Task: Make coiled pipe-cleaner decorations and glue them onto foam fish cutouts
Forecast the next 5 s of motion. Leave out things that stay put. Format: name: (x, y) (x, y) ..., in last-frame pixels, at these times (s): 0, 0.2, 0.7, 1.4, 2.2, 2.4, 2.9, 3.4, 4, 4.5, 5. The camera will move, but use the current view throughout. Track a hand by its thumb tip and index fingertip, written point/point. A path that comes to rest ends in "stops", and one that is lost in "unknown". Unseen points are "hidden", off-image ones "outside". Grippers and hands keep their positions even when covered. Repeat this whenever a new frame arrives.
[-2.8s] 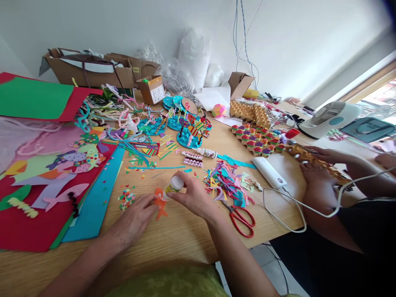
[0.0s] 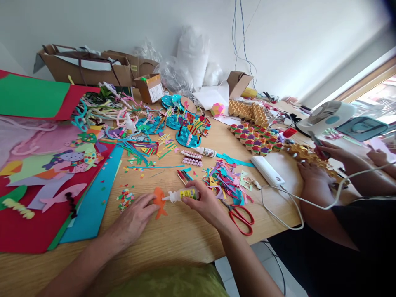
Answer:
small glue bottle with yellow label: (184, 195) (184, 199) (183, 207) (182, 205) (177, 199) (173, 197) (168, 197) (169, 194) (177, 189) (178, 186) (178, 186)
right hand: (183, 198)/(186, 190) (186, 199)/(186, 196) (182, 219)/(181, 206) (185, 211)/(179, 203) (183, 206)/(174, 198) (179, 201)/(174, 195) (174, 193)/(167, 195) (175, 195)/(169, 192) (179, 196)/(175, 186) stops

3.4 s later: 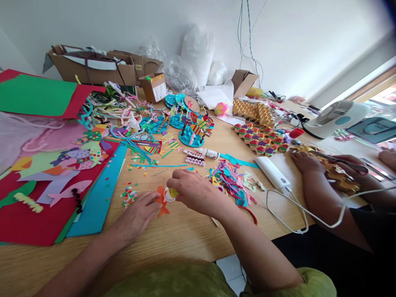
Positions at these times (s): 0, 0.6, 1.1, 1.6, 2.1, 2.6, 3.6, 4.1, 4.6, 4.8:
small glue bottle with yellow label: (172, 193) (180, 188) (181, 185) (181, 185) (185, 185) (202, 170) (175, 157) stops
left hand: (157, 208)/(165, 210) (156, 208)/(164, 210) (156, 208)/(164, 211) (155, 208)/(163, 210) (155, 208)/(164, 209) (156, 208)/(163, 211) (139, 211)/(153, 211) (78, 156)/(86, 154) (96, 151)/(102, 152) (124, 157)/(130, 159)
right hand: (178, 194)/(172, 191) (182, 195)/(178, 185) (183, 191)/(179, 181) (182, 192)/(178, 183) (186, 192)/(182, 181) (208, 167)/(198, 165) (178, 162)/(177, 156) (179, 162)/(177, 150) (187, 184)/(182, 178) (200, 191)/(194, 192)

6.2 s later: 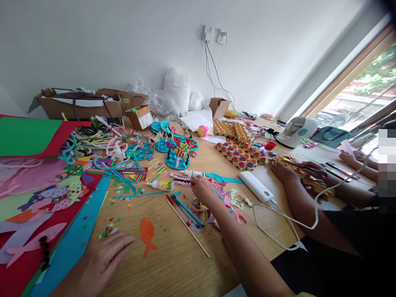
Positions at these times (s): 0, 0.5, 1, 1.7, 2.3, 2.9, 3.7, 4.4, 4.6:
lavender coiled pipe cleaner: (182, 182) (161, 230) (151, 230) (153, 228) (154, 227) hidden hidden hidden hidden
left hand: (129, 250)/(138, 243) (149, 234)/(157, 235) (143, 232)/(149, 233) (131, 237)/(150, 228) (137, 235)/(154, 227) (140, 237)/(151, 235) (133, 238)/(150, 230) (137, 236)/(151, 230) (138, 234)/(152, 231)
right hand: (193, 184)/(191, 186) (174, 226)/(171, 229) (156, 230)/(154, 233) (159, 226)/(156, 227) (158, 224)/(156, 227) (154, 233)/(152, 232) (156, 232)/(155, 232) (157, 236)/(154, 233) (156, 236)/(155, 235)

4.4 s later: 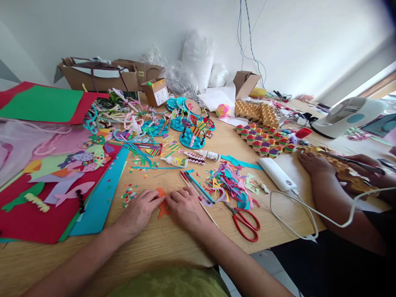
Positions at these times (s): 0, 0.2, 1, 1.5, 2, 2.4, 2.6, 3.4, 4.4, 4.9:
orange foam fish cutout: (162, 203) (162, 203) (162, 203) (162, 203) (158, 202) (158, 206) (158, 208) (136, 212) (26, 237) (30, 239)
lavender coiled pipe cleaner: hidden hidden hidden (165, 198) (169, 198) (168, 202) (168, 203) (153, 207) (54, 227) (52, 228)
left hand: (152, 201)/(165, 198) (154, 200)/(166, 199) (154, 201)/(166, 199) (151, 190)/(160, 185) (156, 190)/(165, 182) (157, 194)/(164, 183) (155, 195)/(160, 182) (149, 204)/(146, 185) (8, 219)/(19, 204) (35, 204)/(39, 189)
right hand: (170, 203)/(167, 201) (170, 203)/(168, 203) (169, 204)/(166, 203) (172, 201)/(167, 199) (178, 199)/(178, 201) (177, 201)/(177, 203) (177, 201)/(176, 202) (161, 205)/(161, 209) (74, 223)/(77, 224) (74, 231)/(78, 229)

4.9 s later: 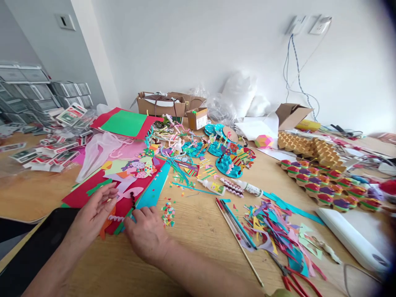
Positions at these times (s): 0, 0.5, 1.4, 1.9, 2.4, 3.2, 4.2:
lavender coiled pipe cleaner: (116, 219) (129, 222) stops
pink foam fish cutout: hidden hidden hidden hidden hidden (211, 202) (209, 221)
left hand: (117, 197)/(116, 185) (122, 172)/(127, 164) (145, 149)/(145, 147) (143, 153)/(143, 151) (140, 150)/(139, 149) (201, 191)/(204, 198) (209, 215)/(207, 205)
right hand: (128, 228)/(130, 226) (142, 226)/(135, 222) (200, 219)/(191, 215) (199, 220)/(190, 216) (197, 220)/(189, 217) (218, 212)/(213, 215) (213, 224)/(214, 225)

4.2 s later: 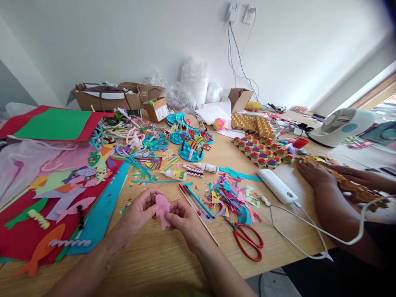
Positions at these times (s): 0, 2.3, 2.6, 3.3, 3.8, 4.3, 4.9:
small glue bottle with yellow label: (175, 175) (175, 175) (172, 172) (180, 184) (179, 220) (178, 221) (181, 217)
pink foam fish cutout: (163, 210) (156, 226) stops
left hand: (162, 205)/(162, 196) (146, 214)/(159, 207) (143, 211)/(155, 205) (141, 212)/(149, 213) (150, 224)/(158, 225) (153, 228)/(159, 226) (151, 227)/(162, 218)
right hand: (165, 212)/(170, 213) (179, 180)/(176, 174) (178, 179)/(176, 171) (184, 192)/(181, 179) (187, 227)/(183, 217) (185, 228)/(179, 218) (183, 222)/(186, 216)

